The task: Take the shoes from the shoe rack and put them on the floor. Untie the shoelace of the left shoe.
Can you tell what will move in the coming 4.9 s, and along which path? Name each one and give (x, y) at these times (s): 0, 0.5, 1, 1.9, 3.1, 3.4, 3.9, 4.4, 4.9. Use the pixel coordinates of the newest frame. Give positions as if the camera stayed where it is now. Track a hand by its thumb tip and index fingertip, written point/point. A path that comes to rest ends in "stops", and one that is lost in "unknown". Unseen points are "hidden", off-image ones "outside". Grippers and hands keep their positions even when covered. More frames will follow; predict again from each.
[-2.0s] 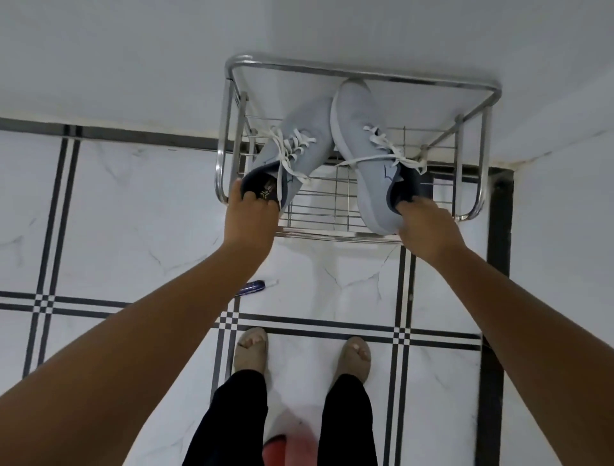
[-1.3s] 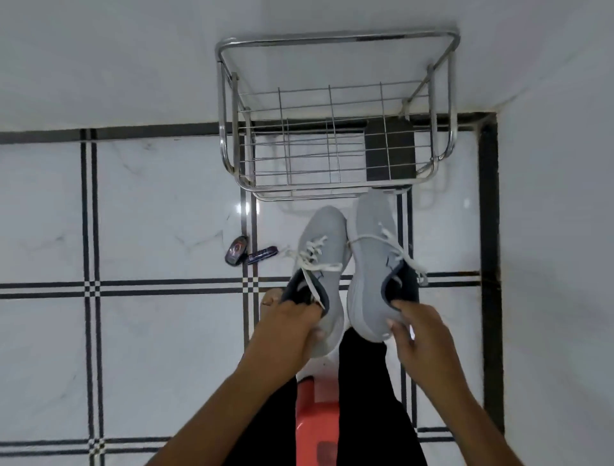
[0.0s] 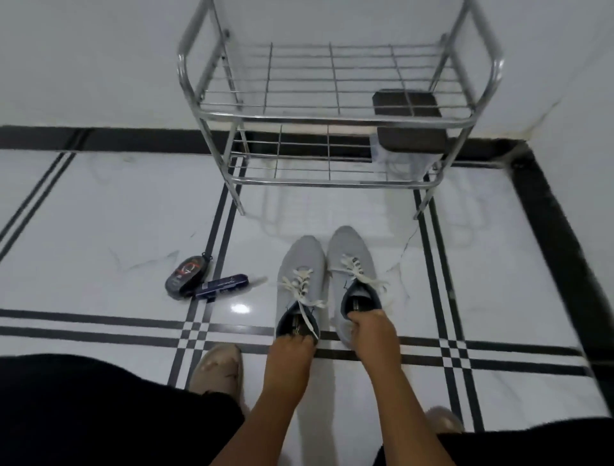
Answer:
grey sneaker: (300, 288) (287, 366) (287, 356) (294, 364) (292, 378) (291, 383) (294, 386) (287, 379) (288, 376)
grey sneaker: (353, 281) (349, 331) stops
white shoelace: (300, 287) (285, 363) (286, 350) (295, 361) (292, 369) (294, 369) (299, 367) (289, 362) (283, 367)
left hand: (298, 376)/(308, 363) (290, 389)/(293, 391) (278, 373)/(276, 364) (296, 374)/(294, 369) (276, 377)/(280, 377) (287, 367)/(290, 372) (294, 373)/(282, 385) (276, 372)/(267, 361) (249, 354)/(259, 364)
right hand: (362, 329)/(349, 322) (351, 384)/(346, 375) (305, 379)/(300, 368) (327, 348)/(318, 350) (310, 381)/(314, 386) (306, 375)/(313, 382) (306, 390)/(316, 393) (304, 389)/(304, 389) (314, 388)/(312, 398)

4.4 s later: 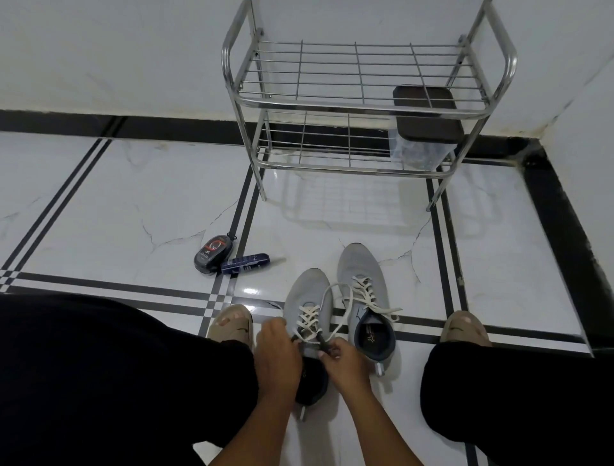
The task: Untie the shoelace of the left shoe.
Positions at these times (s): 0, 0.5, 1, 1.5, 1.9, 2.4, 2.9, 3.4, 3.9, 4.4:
left hand: (296, 336)/(288, 326) (273, 319)/(282, 327) (268, 316)/(275, 314) (298, 336)/(298, 342) (282, 339)/(286, 340) (286, 339)/(288, 340) (293, 340)/(296, 342) (293, 339)/(296, 342) (303, 341)/(298, 342) (311, 338)/(312, 326)
right hand: (321, 353)/(321, 352) (329, 354)/(328, 363) (330, 350)/(329, 359) (319, 338)/(310, 334) (328, 330)/(328, 338) (344, 318)/(340, 319) (313, 337)/(308, 343) (310, 340)/(310, 349) (324, 334)/(332, 339) (324, 347)/(319, 350)

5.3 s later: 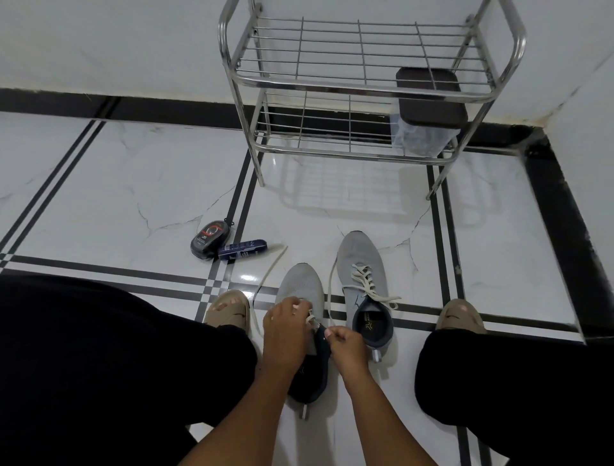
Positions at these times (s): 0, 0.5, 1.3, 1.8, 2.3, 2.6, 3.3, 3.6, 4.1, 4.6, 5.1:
grey sneaker: (308, 331) (307, 331) (309, 333) (306, 337) (307, 341) (307, 341) (306, 341) (308, 341) (311, 345) stops
white shoelace: (307, 313) (305, 316) (308, 312) (302, 312) (288, 316) (289, 316) (308, 319) (310, 321) (315, 325) (310, 325) (309, 324)
left hand: (309, 328)/(311, 310) (260, 346)/(253, 342) (285, 302)/(265, 301) (283, 327)/(286, 331) (287, 330)/(289, 337) (285, 330)/(288, 336) (284, 329)/(286, 336) (297, 330)/(294, 328) (305, 329)/(307, 317) (288, 306)/(295, 317) (268, 303)/(276, 300)
right hand: (327, 332)/(323, 335) (332, 330)/(328, 334) (328, 331)/(326, 330) (302, 322)/(304, 324) (303, 328)/(301, 327) (312, 331)/(305, 332) (333, 299)/(327, 301) (334, 287)/(339, 288) (331, 342)/(324, 348) (332, 340)/(328, 344) (335, 339)/(330, 343)

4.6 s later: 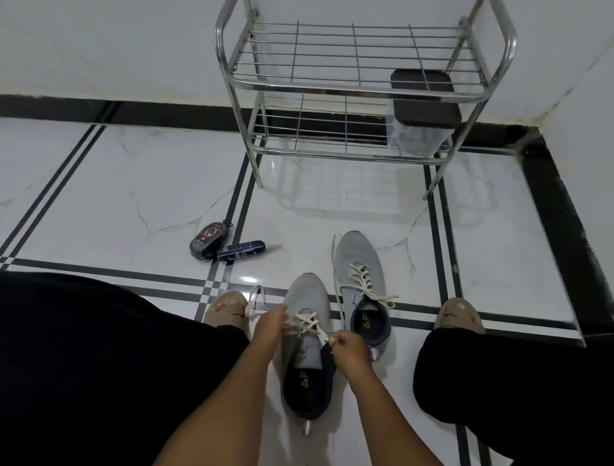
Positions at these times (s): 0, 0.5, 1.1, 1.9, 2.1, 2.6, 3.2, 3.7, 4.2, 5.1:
grey sneaker: (308, 345) (309, 344) (310, 343) (310, 345) (308, 346) (307, 357) (306, 357) (309, 357) (310, 358) (303, 354)
left hand: (285, 305)/(293, 316) (266, 303)/(274, 300) (263, 301)/(271, 294) (289, 301)/(274, 304) (301, 330)/(295, 332) (291, 337)/(292, 341) (292, 338)/(289, 345) (295, 339)/(294, 341) (295, 340)/(294, 344) (284, 329)/(279, 331)
right hand: (330, 339)/(325, 343) (333, 338)/(328, 342) (332, 337)/(331, 347) (324, 327)/(319, 328) (313, 326)/(305, 323) (315, 317)/(319, 331) (309, 338)/(307, 340) (307, 340)/(309, 330) (309, 329)/(314, 334) (334, 287)/(330, 299)

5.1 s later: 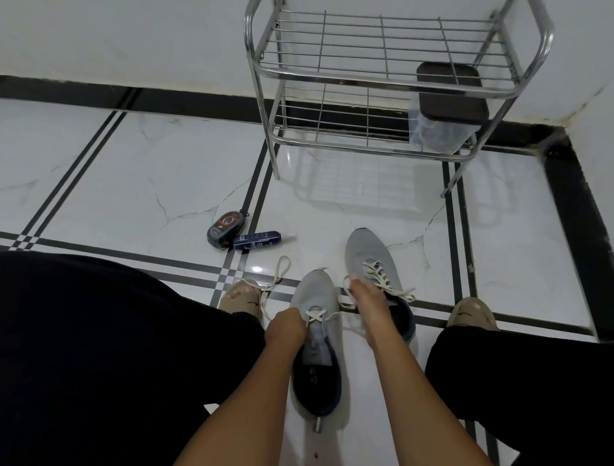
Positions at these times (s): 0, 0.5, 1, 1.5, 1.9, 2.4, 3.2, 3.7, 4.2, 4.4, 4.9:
grey sneaker: (317, 344) (320, 345) (320, 347) (322, 347) (320, 345) (319, 345) (323, 346) (324, 348) (316, 353) stops
white shoelace: (319, 315) (331, 309) (333, 310) (330, 303) (327, 312) (309, 317) (315, 316) (321, 317) (320, 322) (307, 315) (329, 325)
left hand: (299, 319)/(294, 320) (321, 319)/(325, 313) (324, 303)/(317, 305) (320, 311)/(319, 310) (322, 304)/(318, 309) (270, 286)/(280, 289) (301, 283)/(269, 273) (314, 324)/(313, 326) (300, 324)/(301, 326) (307, 326)/(308, 326) (307, 327)/(307, 330)
right hand: (351, 279)/(347, 291) (337, 337)/(334, 344) (336, 339)/(333, 341) (338, 341)/(335, 341) (339, 339)/(336, 341) (341, 338)/(339, 339) (343, 340)/(343, 347) (344, 332)/(337, 330) (340, 297)/(336, 316) (320, 324)/(320, 328) (349, 277)/(345, 283)

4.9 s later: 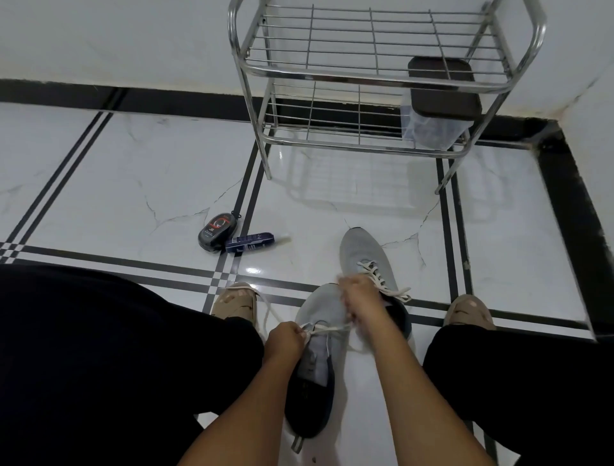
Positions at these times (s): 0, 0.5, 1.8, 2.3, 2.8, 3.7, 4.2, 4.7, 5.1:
white shoelace: (324, 329) (326, 325) (337, 325) (336, 325) (337, 325) (327, 329) stops
left hand: (302, 330)/(302, 333) (301, 331)/(301, 335) (314, 333)/(322, 322) (317, 323)/(320, 329) (318, 319)/(312, 318) (310, 322)/(312, 326) (316, 311)/(313, 314) (307, 311)/(312, 314) (319, 315)/(316, 314)
right hand: (343, 279)/(340, 285) (361, 278)/(357, 281) (341, 353)/(337, 356) (341, 350)/(337, 348) (342, 346)/(335, 346) (339, 343)/(333, 342) (346, 343)/(340, 344) stops

